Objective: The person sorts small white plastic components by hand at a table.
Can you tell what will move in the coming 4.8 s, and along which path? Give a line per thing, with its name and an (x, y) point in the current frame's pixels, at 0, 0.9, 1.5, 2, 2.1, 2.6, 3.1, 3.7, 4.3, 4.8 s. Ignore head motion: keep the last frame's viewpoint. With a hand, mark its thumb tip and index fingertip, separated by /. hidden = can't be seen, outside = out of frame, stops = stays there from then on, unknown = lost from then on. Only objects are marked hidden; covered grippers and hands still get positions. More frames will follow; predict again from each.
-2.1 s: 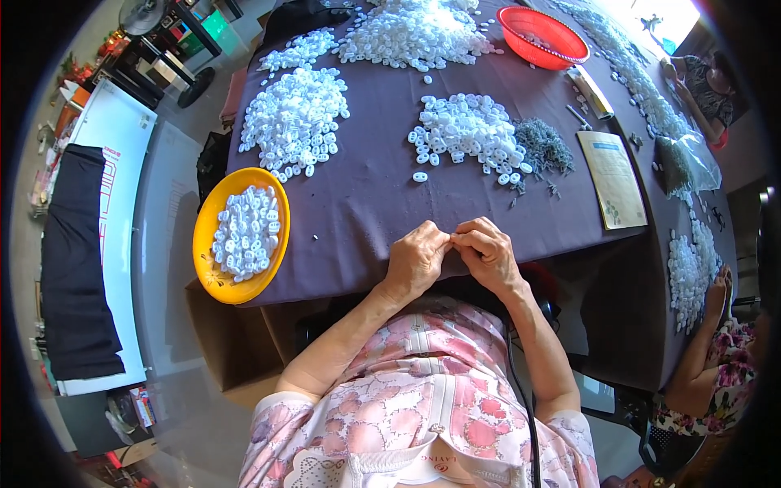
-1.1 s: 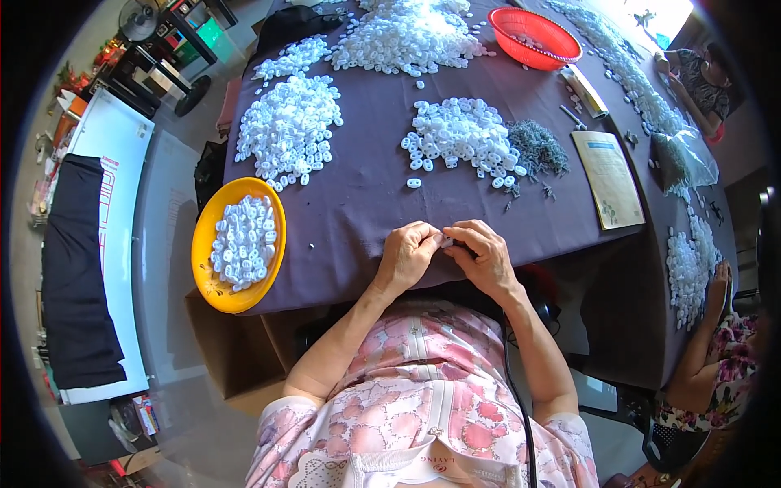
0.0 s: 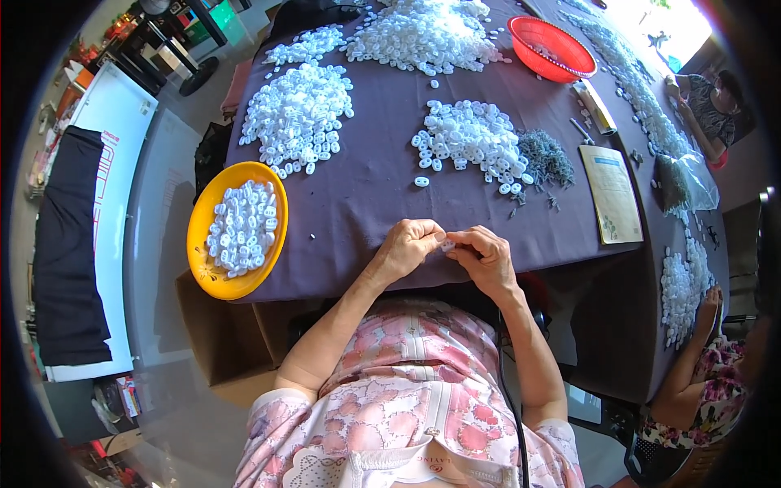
white oval plastic component: (447, 245) (448, 244) (449, 240) (449, 240) (449, 239) (446, 242) (436, 234) (299, 206) (289, 211) (306, 215)
left hand: (443, 233)/(442, 243) (445, 239)/(444, 243) (442, 240)/(442, 243) (442, 240)/(442, 243) (441, 240)/(442, 244) (440, 236)/(438, 244) (430, 227)/(432, 236) (289, 207)/(296, 209) (281, 213)/(289, 216) (295, 215)/(304, 219)
right hand: (452, 253)/(451, 238) (449, 252)/(449, 230) (448, 248)/(453, 231) (449, 247)/(453, 231) (450, 247)/(453, 230) (447, 252)/(449, 232) (521, 215)/(522, 211) (524, 213)/(528, 212) (524, 206)/(534, 219) (519, 209)/(526, 214)

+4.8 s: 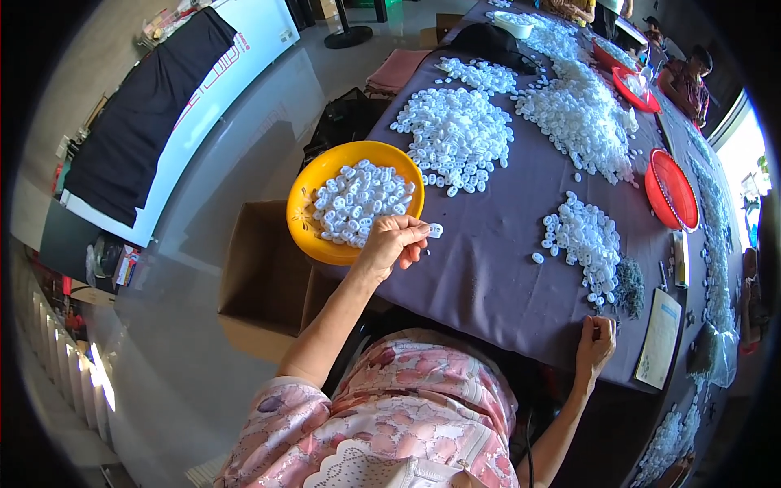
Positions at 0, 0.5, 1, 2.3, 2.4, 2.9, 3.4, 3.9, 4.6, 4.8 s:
white oval plastic component: (434, 231) (439, 241) (494, 307) (493, 311) (497, 310) (495, 303) (499, 302) (496, 303) (367, 205) hidden
left hand: (425, 225)/(430, 232) (432, 235)/(434, 243) (489, 295)/(490, 304) (485, 304)/(481, 309) (488, 303)/(484, 307) (486, 301)/(486, 307) (487, 295)/(487, 307) (492, 293)/(489, 304) (362, 197)/(357, 200) (399, 206)/(396, 205)
right hand: (590, 318)/(593, 324) (592, 322)/(598, 316) (479, 318)/(498, 290) (486, 320)/(499, 300) (490, 319)/(503, 299) (494, 311)/(505, 297) (496, 311)/(503, 292) (494, 312)/(501, 294) (585, 322)/(588, 318) (583, 319)/(586, 317)

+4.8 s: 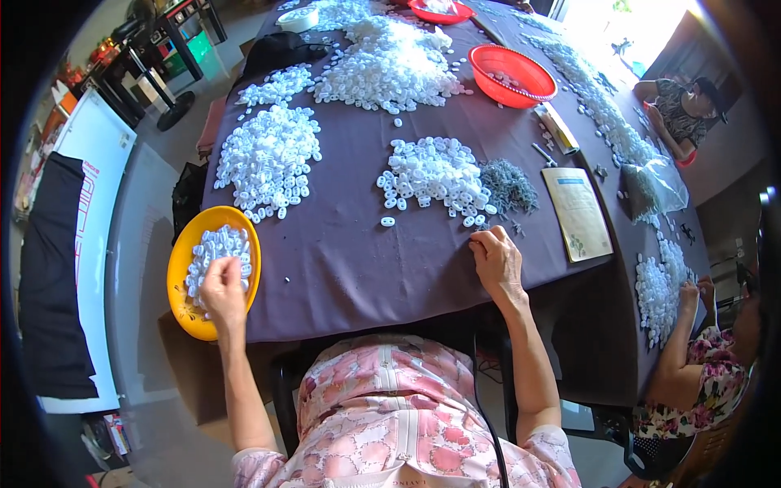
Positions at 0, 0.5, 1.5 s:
left hand: (239, 260)/(238, 260) (449, 223)/(444, 219) (410, 261)/(416, 254)
right hand: (474, 244)/(477, 240) (481, 241)/(483, 239) (431, 251)/(429, 252)

